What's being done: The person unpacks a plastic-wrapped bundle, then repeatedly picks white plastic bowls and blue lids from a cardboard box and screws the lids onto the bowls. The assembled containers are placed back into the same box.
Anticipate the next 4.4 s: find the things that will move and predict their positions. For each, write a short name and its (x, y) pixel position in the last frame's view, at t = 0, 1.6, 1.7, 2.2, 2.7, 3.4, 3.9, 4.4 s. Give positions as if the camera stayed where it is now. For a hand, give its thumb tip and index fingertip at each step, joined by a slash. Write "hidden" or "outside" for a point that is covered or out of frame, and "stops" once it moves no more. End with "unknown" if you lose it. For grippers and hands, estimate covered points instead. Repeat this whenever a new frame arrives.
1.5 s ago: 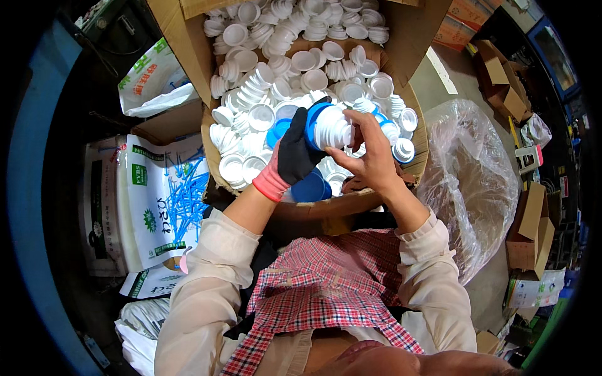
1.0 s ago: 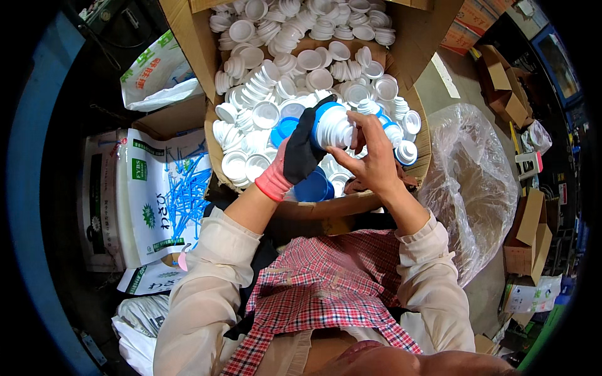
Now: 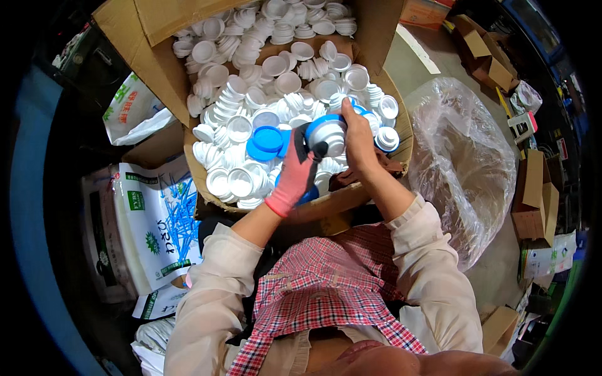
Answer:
blue plastic lid: (325, 127) (362, 94) stops
blue plastic lid: (267, 140) (270, 122) (255, 125) (257, 124) (257, 124) (288, 136) (281, 132) (283, 132)
white ribbed plastic bowl: hidden hidden hidden hidden (335, 113) (314, 132) (293, 139) (293, 139)
left hand: (311, 152)/(297, 127) (258, 127)/(277, 120) (250, 125)/(257, 111) (239, 115)/(266, 105) (235, 120)/(255, 98) (269, 122)/(297, 109) (297, 150)/(280, 116) (298, 152)/(275, 118)
right hand: (343, 103)/(329, 118) (280, 142)/(281, 125) (285, 138)/(286, 119) (318, 164)/(309, 151) (354, 118)/(336, 93) (315, 155)/(312, 120) (305, 158)/(292, 131) (305, 158)/(292, 129)

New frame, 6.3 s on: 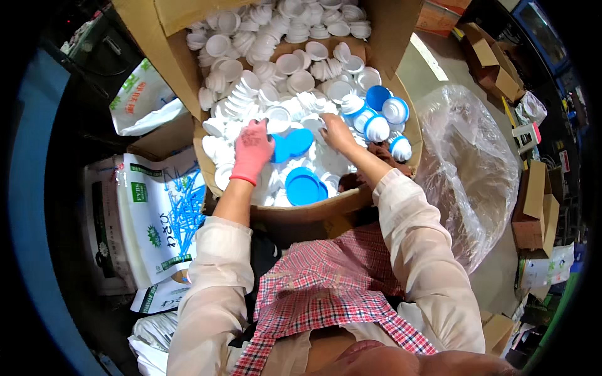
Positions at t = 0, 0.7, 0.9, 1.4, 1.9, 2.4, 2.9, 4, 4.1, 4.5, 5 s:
blue plastic lid: (278, 149) (276, 118) (288, 117) (292, 126) (289, 123) (290, 132) (282, 135) (336, 101) (354, 91) (363, 89) (363, 89)
white ribbed plastic bowl: (315, 124) (310, 117) (315, 131) (337, 138) (299, 168) (291, 140) (286, 139) (337, 104) (352, 95) (361, 91) (361, 91)
blue plastic lid: (302, 186) (302, 186) (302, 186) (302, 186) (302, 186) (302, 186) (302, 186) (302, 186) (302, 186) (304, 166) (280, 132)
left hand: (274, 140)/(264, 123) (290, 137)/(279, 106) (293, 123)/(299, 110) (266, 108)/(304, 118) (262, 109)/(285, 90) (271, 116)/(302, 109) (301, 142)/(295, 111) (295, 128)/(294, 118) (305, 156)/(301, 133) (298, 159)/(291, 144) (304, 153)/(287, 114)
right hand: (320, 129)/(321, 120) (333, 110)/(338, 108) (328, 128)/(328, 107) (348, 158)/(334, 140) (318, 182)/(303, 149) (314, 161)/(311, 123) (317, 158)/(305, 126) (330, 106)/(341, 90) (348, 95)/(362, 80) (319, 151)/(318, 144) (334, 166)/(330, 159)

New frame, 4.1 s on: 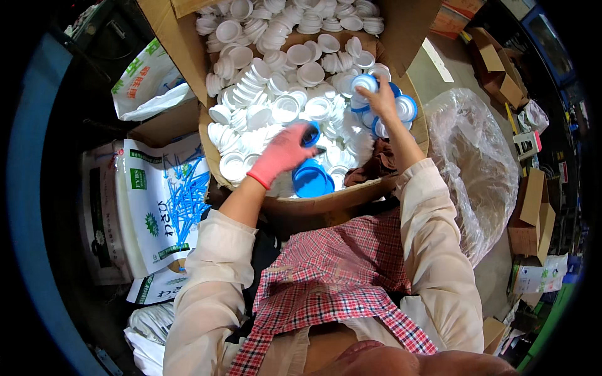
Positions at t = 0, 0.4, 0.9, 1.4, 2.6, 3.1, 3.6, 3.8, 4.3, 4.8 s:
blue plastic lid: (365, 85) (379, 83) stops
white ribbed plastic bowl: (363, 88) (375, 84) stops
blue plastic lid: (309, 180) (311, 157) (291, 122) (303, 120) (295, 109) (301, 120) (302, 116) (330, 122) (329, 123) (318, 132)
white ribbed plastic bowl: hidden hidden hidden (341, 126) (338, 132) (319, 123) (317, 121) (333, 130) (333, 131) (324, 137)
left hand: (312, 148)/(308, 124) (304, 150)/(297, 135) (313, 145)/(297, 104) (279, 104)/(311, 103) (260, 96)/(297, 82) (323, 140)/(306, 101) (321, 130)/(317, 103) (334, 142)/(321, 108) (325, 142)/(311, 120) (323, 144)/(311, 129)
right hand: (357, 89)/(371, 74) (326, 143)/(324, 136) (338, 159)/(334, 152) (353, 129)/(356, 116) (338, 161)/(332, 119) (319, 147)/(326, 106) (320, 146)/(325, 106) (347, 98)/(337, 108) (342, 93)/(337, 112) (323, 98)/(330, 125)

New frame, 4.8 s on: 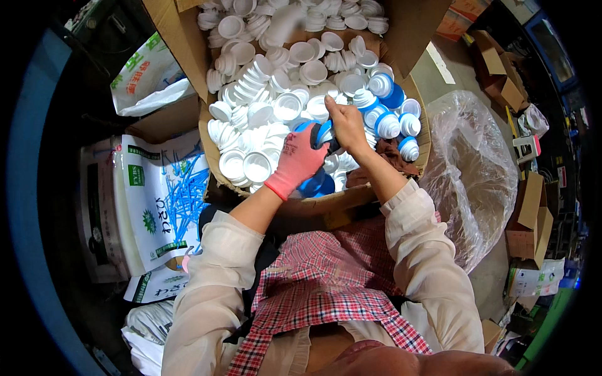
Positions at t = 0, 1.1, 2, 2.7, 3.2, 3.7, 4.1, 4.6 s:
blue plastic lid: (323, 132) (343, 128) (327, 133) (338, 122) (337, 127) (351, 190) (369, 244) (372, 240)
white ribbed plastic bowl: (327, 137) (347, 136) (330, 119) (354, 127) (354, 135) (371, 210) (374, 252) (372, 255)
left hand: (327, 144)/(315, 128) (345, 154)/(339, 126) (305, 107)/(324, 115) (325, 144)/(326, 124) (322, 156)/(321, 124) (338, 220)/(331, 184) (347, 261)/(348, 229) (346, 255)/(346, 226)
right hand: (328, 97)/(334, 125) (357, 101)/(351, 114) (349, 124)/(343, 106) (345, 146)/(349, 116) (348, 159)/(350, 123) (364, 224)/(383, 187) (363, 272)/(393, 227) (390, 248)/(383, 220)

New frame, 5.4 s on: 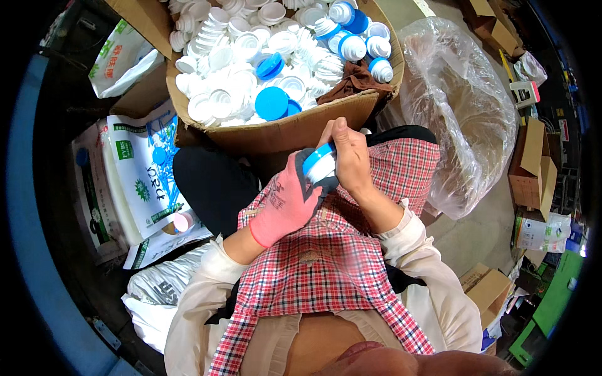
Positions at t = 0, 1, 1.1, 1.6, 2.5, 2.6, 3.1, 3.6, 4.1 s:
blue plastic lid: (319, 159) (304, 91) (327, 46) (310, 12) stops
white ribbed plastic bowl: (323, 169) (308, 99) (324, 50) (311, 7) stops
blue plastic lid: (269, 66) (269, 66) (269, 66) (264, 62) (240, 36) (228, 34) (239, 31) (240, 32) (247, 29)
white ribbed plastic bowl: hidden hidden hidden hidden (294, 26) (306, 23) (274, 38) (256, 38) (265, 42)
left hand: (315, 188)/(307, 153) (277, 100)/(265, 83) (241, 56)/(230, 45) (266, 66)/(254, 55) (209, 30)/(252, 19) (198, 32)/(242, 20) (254, 39)/(252, 24) (259, 61)/(238, 30) (264, 49)/(261, 21)
right hand: (338, 122)/(324, 150) (308, 103)/(317, 78) (318, 45)/(335, 39) (276, 58)/(265, 49) (309, 30)/(305, 10) (326, 23)/(314, 6) (280, 65)/(278, 18) (263, 65)/(260, 21) (271, 38)/(277, 11)

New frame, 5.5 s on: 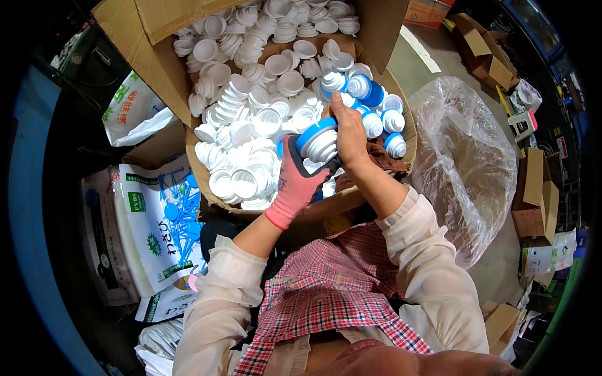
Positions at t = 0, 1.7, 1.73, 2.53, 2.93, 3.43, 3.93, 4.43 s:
blue plastic lid: (316, 134) (279, 124) (282, 122) (279, 129) (278, 144) (256, 132) (284, 145) (280, 142)
white ribbed plastic bowl: (322, 146) (284, 135) (290, 137) (330, 152) (318, 162) (320, 134) (315, 137) (293, 143)
left hand: (328, 171)/(285, 133) (281, 129)/(283, 123) (284, 130)/(284, 124) (277, 138)/(264, 107) (278, 141)/(269, 114) (242, 124)/(261, 105) (248, 119)/(293, 111) (277, 130)/(288, 117)
right hand: (338, 92)/(324, 123) (302, 141)/(294, 127) (302, 140)/(295, 128) (336, 142)/(319, 129) (320, 148)/(299, 143) (318, 130)/(316, 120) (325, 163)/(306, 118) (298, 165)/(294, 124)

